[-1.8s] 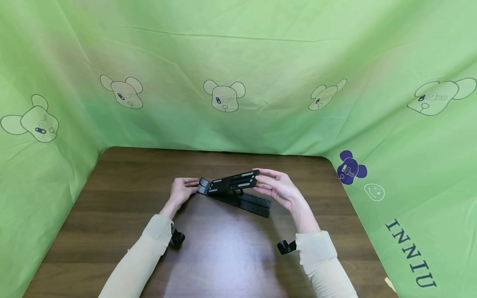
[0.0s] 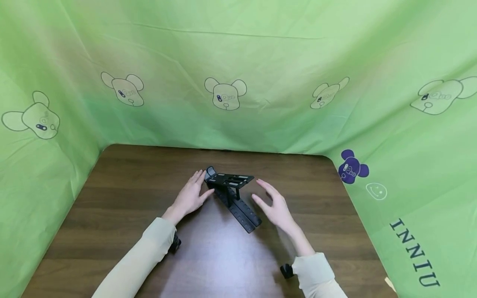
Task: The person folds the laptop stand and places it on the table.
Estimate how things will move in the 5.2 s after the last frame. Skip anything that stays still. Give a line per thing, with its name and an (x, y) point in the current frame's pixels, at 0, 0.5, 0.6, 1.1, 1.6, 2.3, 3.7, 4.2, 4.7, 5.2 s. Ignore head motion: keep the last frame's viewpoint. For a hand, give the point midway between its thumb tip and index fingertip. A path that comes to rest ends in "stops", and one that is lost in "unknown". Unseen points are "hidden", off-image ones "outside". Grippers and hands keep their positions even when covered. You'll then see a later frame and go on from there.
left hand: (222, 179) (223, 191) (223, 192) (225, 195) (228, 197) (230, 198) (234, 197) stops
right hand: (267, 189) (260, 206) (260, 208) (261, 213) (259, 215) (258, 216) (256, 217) (253, 216) stops

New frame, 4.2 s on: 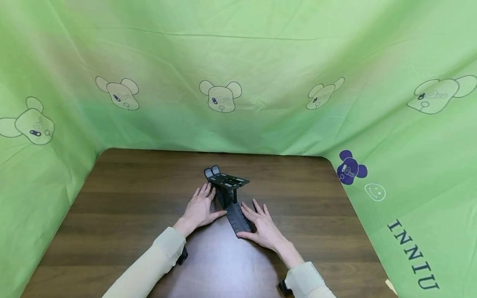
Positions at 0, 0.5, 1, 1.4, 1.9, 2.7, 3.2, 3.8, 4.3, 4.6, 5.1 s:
left hand: (233, 200) (234, 199) (234, 198) (235, 197) (235, 196) (237, 211) unknown
right hand: (251, 219) (250, 220) (249, 220) (249, 221) (247, 222) (250, 216) (248, 217) (246, 218) (246, 217) (250, 207) (254, 187)

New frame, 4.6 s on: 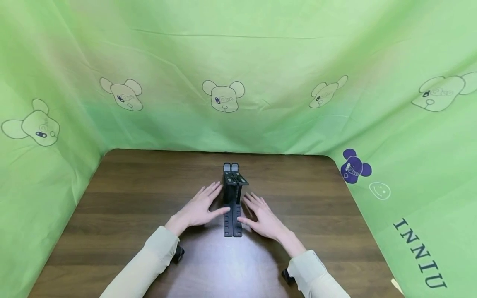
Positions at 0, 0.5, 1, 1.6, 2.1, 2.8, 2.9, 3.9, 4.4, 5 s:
left hand: (238, 196) (241, 182) (244, 181) (245, 179) (244, 175) (245, 166) (245, 165) (245, 154) (241, 157) (243, 151)
right hand: (254, 207) (258, 186) (255, 181) (254, 180) (253, 176) (255, 168) (255, 167) (255, 155) (254, 152) (254, 151)

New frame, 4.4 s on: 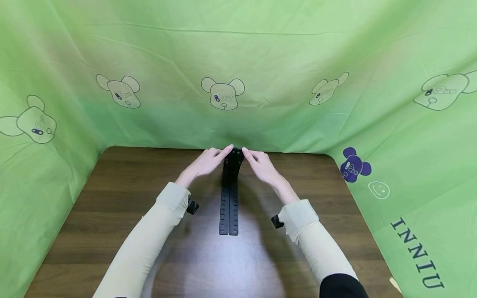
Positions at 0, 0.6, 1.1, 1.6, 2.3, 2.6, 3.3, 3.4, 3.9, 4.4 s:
left hand: (241, 156) (243, 150) (243, 150) (245, 151) (240, 166) stops
right hand: (254, 151) (254, 149) (255, 149) (256, 155) (256, 169) (254, 169) (250, 169) stops

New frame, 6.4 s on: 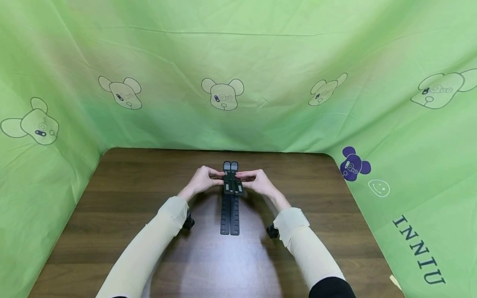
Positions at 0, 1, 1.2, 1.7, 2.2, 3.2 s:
left hand: (237, 178) (236, 181) (236, 182) (236, 184) (236, 186) (236, 189)
right hand: (251, 180) (251, 183) (250, 182) (252, 184) (252, 186) (250, 189)

